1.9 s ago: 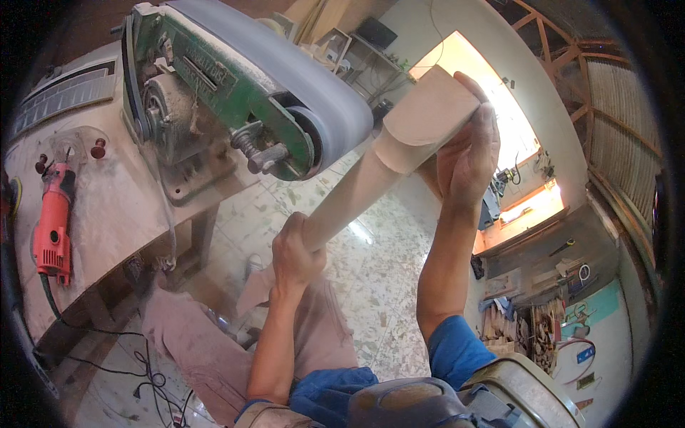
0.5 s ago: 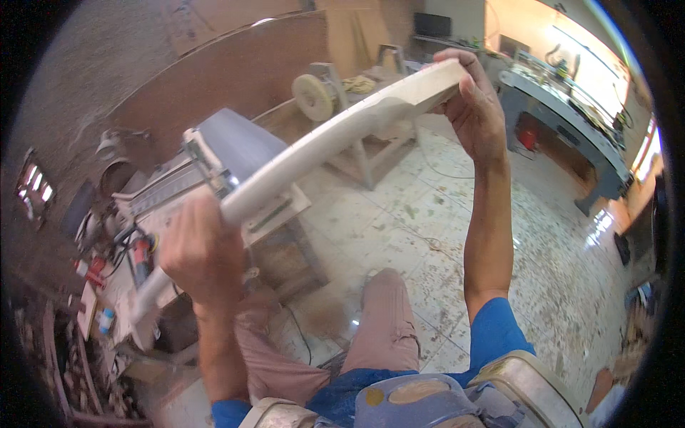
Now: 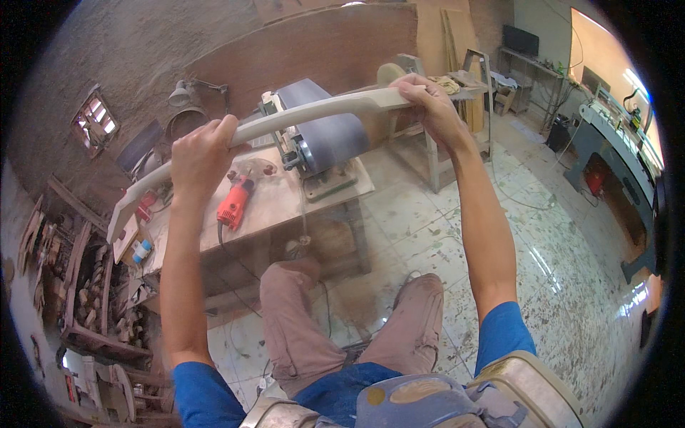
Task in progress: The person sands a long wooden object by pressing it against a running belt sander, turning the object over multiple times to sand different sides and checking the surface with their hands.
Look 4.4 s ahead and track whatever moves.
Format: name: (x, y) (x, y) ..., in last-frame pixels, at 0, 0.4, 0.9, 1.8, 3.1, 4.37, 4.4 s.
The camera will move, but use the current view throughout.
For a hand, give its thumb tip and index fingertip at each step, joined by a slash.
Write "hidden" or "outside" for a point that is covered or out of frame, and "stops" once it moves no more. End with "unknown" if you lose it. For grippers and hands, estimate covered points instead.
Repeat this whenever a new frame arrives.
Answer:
long shaped wooden piece with blue floral pattern: (246, 132) (256, 148) stops
left hand: (246, 145)/(226, 134) (254, 163)/(241, 149) (256, 162)/(248, 144) (250, 166)/(243, 142) stops
right hand: (405, 85)/(393, 90) (395, 96)/(379, 97) (398, 99)/(381, 96) (395, 105)/(377, 99) (395, 108)/(376, 100) stops

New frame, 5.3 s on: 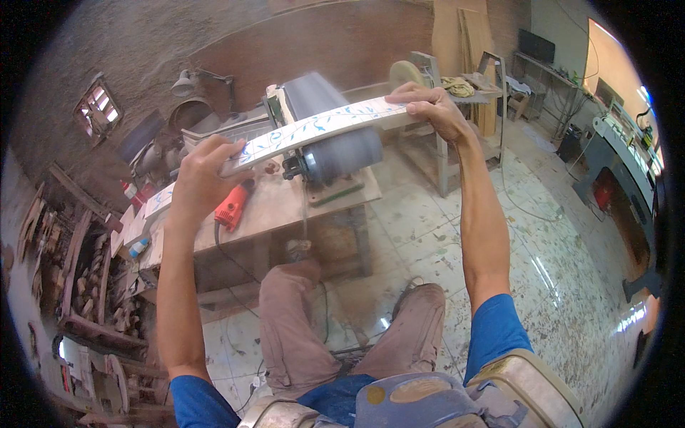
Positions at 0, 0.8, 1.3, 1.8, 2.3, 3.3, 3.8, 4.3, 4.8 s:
left hand: (247, 174)/(242, 140) (248, 172)/(244, 141) (247, 184)/(247, 152) (245, 174)/(243, 143) (254, 182)/(252, 162) (248, 177)/(241, 151) stops
right hand: (410, 114)/(391, 101) (409, 115)/(392, 98) (414, 106)/(392, 102) (409, 117)/(390, 97) (415, 95)/(401, 102) (415, 101)/(392, 103) (415, 109)/(393, 102) stops

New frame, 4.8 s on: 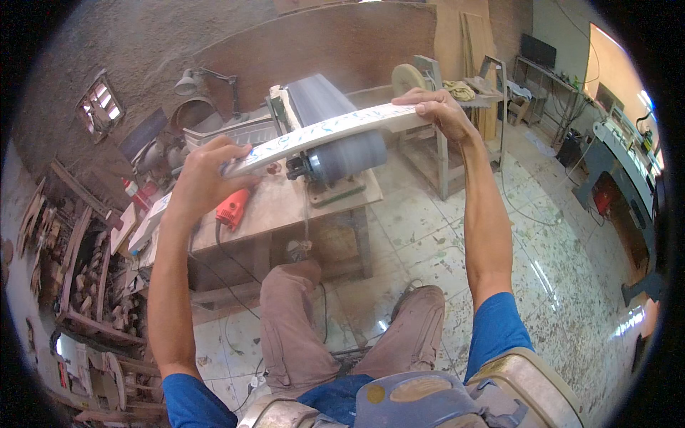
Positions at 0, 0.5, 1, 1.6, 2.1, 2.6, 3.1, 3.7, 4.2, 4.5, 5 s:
long shaped wooden piece with blue floral pattern: (257, 156) (256, 157) (259, 157) (257, 158) (259, 163) (273, 205) (291, 226) (346, 234) (384, 230) (415, 231) (399, 228)
left hand: (253, 182)/(248, 148) (250, 180)/(246, 149) (252, 180)/(250, 152) (252, 181)/(247, 150) (252, 186)/(246, 165) (255, 222)/(274, 209) (275, 236)/(300, 224) (329, 228)/(361, 224) (361, 234)/(398, 227) (404, 242)/(431, 232) (424, 264)/(424, 247)
right hand: (422, 112)/(397, 104) (417, 114)/(396, 105) (418, 116)/(398, 104) (416, 115)/(395, 103) (422, 88)/(409, 104) (463, 44)/(429, 83) (460, 48)/(416, 64) (401, 127)/(388, 106) (481, 79)/(431, 66) (509, 32)/(497, 9) (434, 56)/(440, 28)

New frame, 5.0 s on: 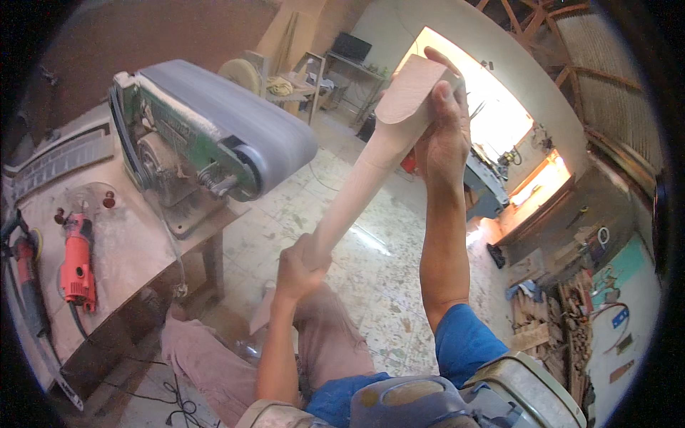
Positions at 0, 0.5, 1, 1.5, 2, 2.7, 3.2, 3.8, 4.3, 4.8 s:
long shaped wooden piece with blue floral pattern: (330, 230) (289, 234) (296, 234) (298, 235) (303, 234) (303, 232) (304, 238) (306, 237) (294, 227) (298, 231)
left hand: (329, 258)/(319, 242) (313, 258)/(311, 247) (314, 265)/(321, 244) (316, 262)/(324, 241) (319, 266)/(328, 246) (319, 264)/(330, 242) (318, 272)/(333, 252) (314, 273)/(327, 251) (300, 243)/(297, 229) (311, 252)/(316, 236)
right hand: (445, 81)/(430, 52) (354, 63)/(352, 41) (351, 81)/(352, 62) (346, 75)/(353, 64) (324, 87)/(346, 68) (331, 65)/(356, 51) (326, 82)/(353, 71) (334, 93)/(354, 80) (395, 66)/(376, 49) (348, 85)/(353, 66)

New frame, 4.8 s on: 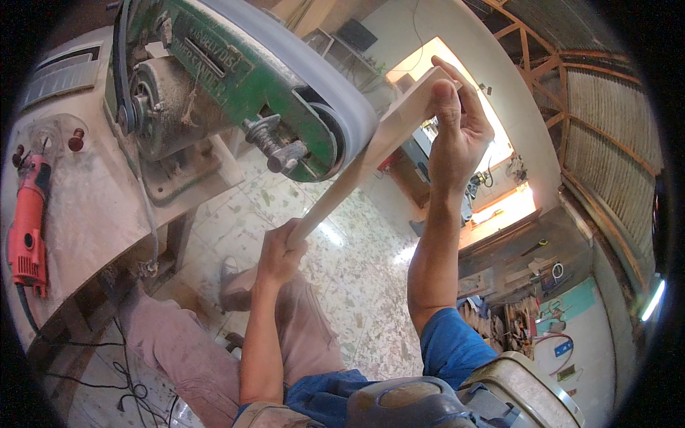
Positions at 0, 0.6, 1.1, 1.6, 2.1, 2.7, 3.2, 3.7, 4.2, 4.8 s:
long shaped wooden piece with blue floral pattern: (310, 220) (312, 223) (319, 226) (320, 229) (319, 230) (316, 234) (325, 228) (319, 234) (318, 218) (312, 217)
left hand: (303, 242)/(311, 225) (308, 252)/(319, 232) (314, 257)/(329, 238) (313, 266)/(329, 244) (312, 268)/(329, 247) (303, 274)/(323, 253) (318, 266)/(338, 243) (306, 275)/(329, 254) (304, 253)/(312, 236) (297, 231)/(297, 220)
right hand: (441, 87)/(436, 68) (419, 83)/(429, 67) (421, 70)/(437, 64) (406, 77)/(433, 74) (415, 65)/(442, 71) (392, 86)/(429, 90) (421, 54)/(453, 59) (408, 70)/(446, 75) (440, 88)/(434, 81) (486, 90)/(466, 64)

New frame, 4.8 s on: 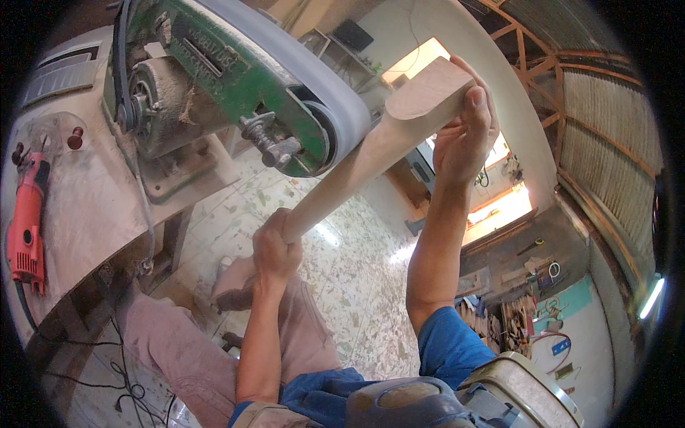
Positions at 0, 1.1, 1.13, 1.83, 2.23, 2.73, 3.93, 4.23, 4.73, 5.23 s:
left hand: (293, 228)/(292, 218) (301, 242)/(310, 230) (302, 241)/(311, 230) (299, 259)/(315, 240) (306, 257)/(325, 237) (304, 266)/(325, 245) (291, 230)/(290, 219) (294, 232)/(293, 221) (292, 235)/(290, 226) (291, 235)/(289, 225)
right hand: (477, 88)/(458, 63) (427, 79)/(432, 66) (431, 75)/(434, 62) (398, 86)/(423, 73) (410, 64)/(435, 60) (396, 73)/(433, 75) (498, 107)/(470, 67) (486, 92)/(460, 59) (463, 108)/(442, 78) (465, 111)/(441, 80)

